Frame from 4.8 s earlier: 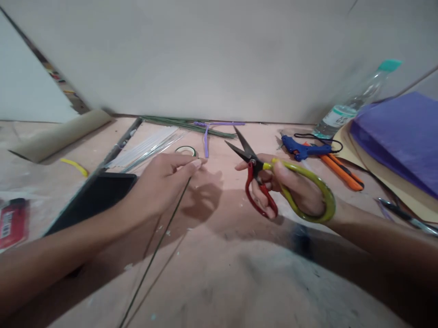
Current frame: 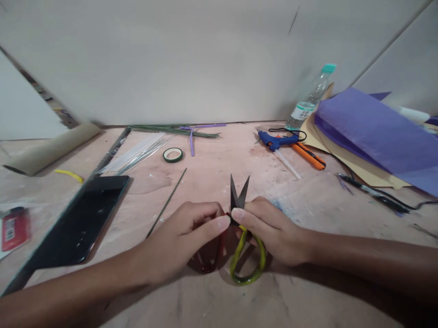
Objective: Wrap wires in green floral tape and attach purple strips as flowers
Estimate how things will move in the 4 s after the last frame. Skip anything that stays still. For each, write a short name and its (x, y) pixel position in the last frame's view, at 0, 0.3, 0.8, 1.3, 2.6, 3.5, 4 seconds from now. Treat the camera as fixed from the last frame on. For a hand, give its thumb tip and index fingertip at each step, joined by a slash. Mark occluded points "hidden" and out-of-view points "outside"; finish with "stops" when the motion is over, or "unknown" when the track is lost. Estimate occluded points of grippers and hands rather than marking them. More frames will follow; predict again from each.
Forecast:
scissors with red and yellow handles: (237, 224) (239, 214) (232, 223) (233, 229) (248, 158) (245, 200) (247, 207)
green floral wire: (151, 231) (151, 231) (151, 231) (151, 231) (142, 224) (172, 240) (170, 243)
left hand: (234, 220)/(220, 243) (233, 219)/(224, 237) (222, 220)/(216, 244) (230, 228)/(212, 247) (191, 172)/(184, 176) (216, 183)/(212, 202) (221, 189)/(223, 208)
right hand: (228, 210)/(247, 241) (230, 202)/(244, 231) (223, 214)/(243, 244) (223, 230)/(234, 261) (237, 182)/(247, 171) (235, 217)/(242, 218) (227, 221)/(245, 223)

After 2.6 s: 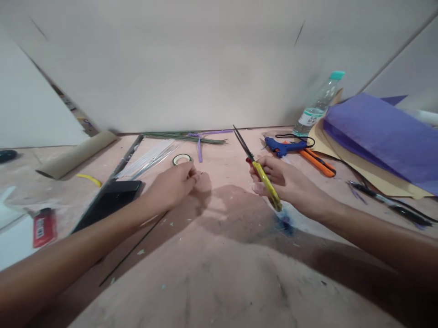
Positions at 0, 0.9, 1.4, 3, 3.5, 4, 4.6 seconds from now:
scissors with red and yellow handles: (256, 166) (252, 205) (255, 211) (262, 228) (259, 225) stops
green floral wire: (154, 227) (184, 244) (182, 247) (184, 256) (186, 255) (186, 257) (184, 267)
left hand: (200, 177)/(193, 181) (225, 190)/(221, 209) (230, 196)/(232, 215) (235, 214)/(239, 234) (238, 215)/(234, 234) (239, 223)/(237, 240) (242, 224)/(238, 261)
right hand: (245, 190)/(254, 178) (245, 224)/(250, 225) (237, 228)/(254, 230) (244, 263)/(276, 246) (238, 252)/(269, 238) (241, 264)/(265, 236) (245, 278)/(266, 247)

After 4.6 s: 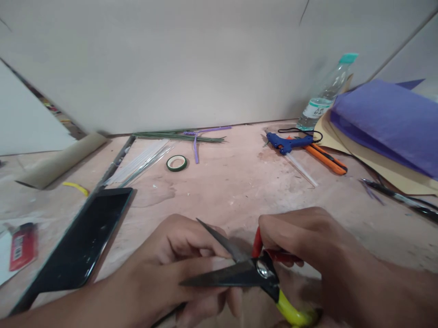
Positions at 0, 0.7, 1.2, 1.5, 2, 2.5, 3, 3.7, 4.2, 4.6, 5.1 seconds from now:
scissors with red and yellow handles: (268, 278) (269, 274) (276, 238) (270, 243) (269, 239) (272, 229) (248, 195) stops
green floral wire: (172, 313) (163, 313) (184, 273) (179, 284) (171, 274) (198, 254) (189, 271) (245, 252) (243, 246) (241, 231) (237, 233)
left hand: (245, 262)/(241, 307) (236, 269)/(231, 303) (228, 225)/(230, 246) (233, 226)/(225, 264) (229, 220)/(221, 253) (230, 225)/(227, 265) (230, 219)/(231, 248) (248, 255)/(236, 282) (242, 254)/(228, 280) (244, 245)/(232, 269) (241, 242)/(233, 269)
right hand: outside/(277, 283) (259, 309)/(294, 292) (247, 281)/(306, 257) (249, 274)/(293, 263) (244, 277)/(298, 267) (250, 260)/(290, 255) (257, 205)/(255, 201) (254, 255)/(262, 275) (251, 252)/(267, 267) (249, 235)/(256, 247) (251, 232)/(255, 238)

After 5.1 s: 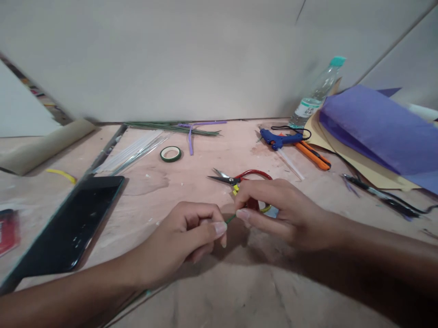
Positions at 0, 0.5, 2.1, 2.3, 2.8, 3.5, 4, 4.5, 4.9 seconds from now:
scissors with red and yellow handles: (237, 183) (237, 183) (237, 183) (237, 183) (237, 183) (238, 184) (244, 173) (252, 214) (248, 222)
green floral wire: (228, 220) (165, 251) (152, 258) (152, 258) (152, 258) (147, 262) (145, 251) (175, 248) (191, 244)
left hand: (231, 225)/(222, 248) (201, 183)/(200, 201) (203, 52)/(192, 80) unknown
right hand: (241, 215)/(244, 221) (237, 195)/(230, 196) (193, 65)/(190, 76) (175, 29)/(161, 28) unknown

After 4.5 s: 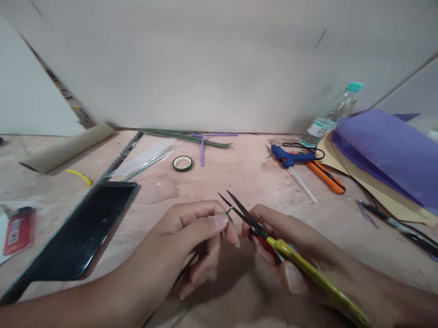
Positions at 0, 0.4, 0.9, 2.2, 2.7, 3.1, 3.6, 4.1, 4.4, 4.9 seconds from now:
scissors with red and yellow handles: (272, 241) (268, 251) (268, 253) (268, 253) (267, 269) (264, 271) (273, 285) (277, 292) (277, 290) (275, 279)
green floral wire: (187, 267) (202, 264) (233, 229) (182, 295) (185, 297) (199, 302) (203, 314) (204, 317) (204, 312) (203, 292)
left hand: (229, 213)/(235, 242) (240, 228)/(244, 255) (240, 231)/(231, 266) (238, 233)/(223, 269) (241, 241)/(243, 285) (247, 252)/(242, 308) (258, 252)/(245, 319) (263, 259)/(243, 325) (262, 272)/(241, 324) (244, 247)/(236, 295)
right hand: (265, 261)/(250, 249) (259, 292)/(255, 266) (253, 288)/(248, 263) (254, 286)/(274, 276) (258, 305)/(248, 269) (253, 310)/(247, 267) outside/(259, 284) (265, 303)/(264, 292) (267, 307)/(263, 286) (269, 299)/(270, 288)

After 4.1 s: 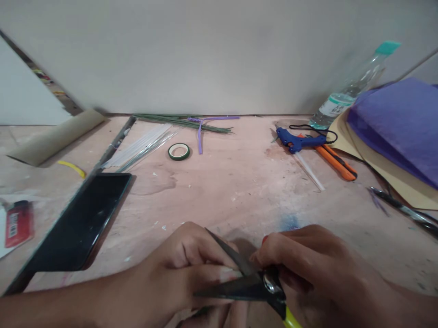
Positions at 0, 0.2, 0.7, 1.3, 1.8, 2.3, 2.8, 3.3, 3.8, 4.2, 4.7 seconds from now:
scissors with red and yellow handles: (274, 292) (275, 290) (273, 274) (271, 271) (273, 251) (259, 173) stops
green floral wire: (199, 313) (199, 306) (197, 287) (194, 289) (177, 287) (180, 271) outside outside (228, 220) (215, 201) (214, 201)
left hand: (259, 275)/outside (258, 287)/outside (239, 256)/(230, 299) (239, 256)/(224, 307) (233, 226)/(228, 264) (228, 204)/(234, 232) (248, 249)/(236, 264) (243, 237)/(238, 261) (226, 222)/(212, 238) (207, 200)/(196, 214) (206, 203)/(195, 215)
right hand: (261, 310)/(260, 292) (263, 315)/(260, 284) (266, 296)/(267, 285) (261, 301)/(260, 281) (257, 279)/(272, 265) (265, 201)/(255, 187) (265, 235)/(262, 242) (264, 244)/(252, 239) (260, 213)/(247, 210) (254, 199)/(251, 201) (254, 205)/(257, 212)

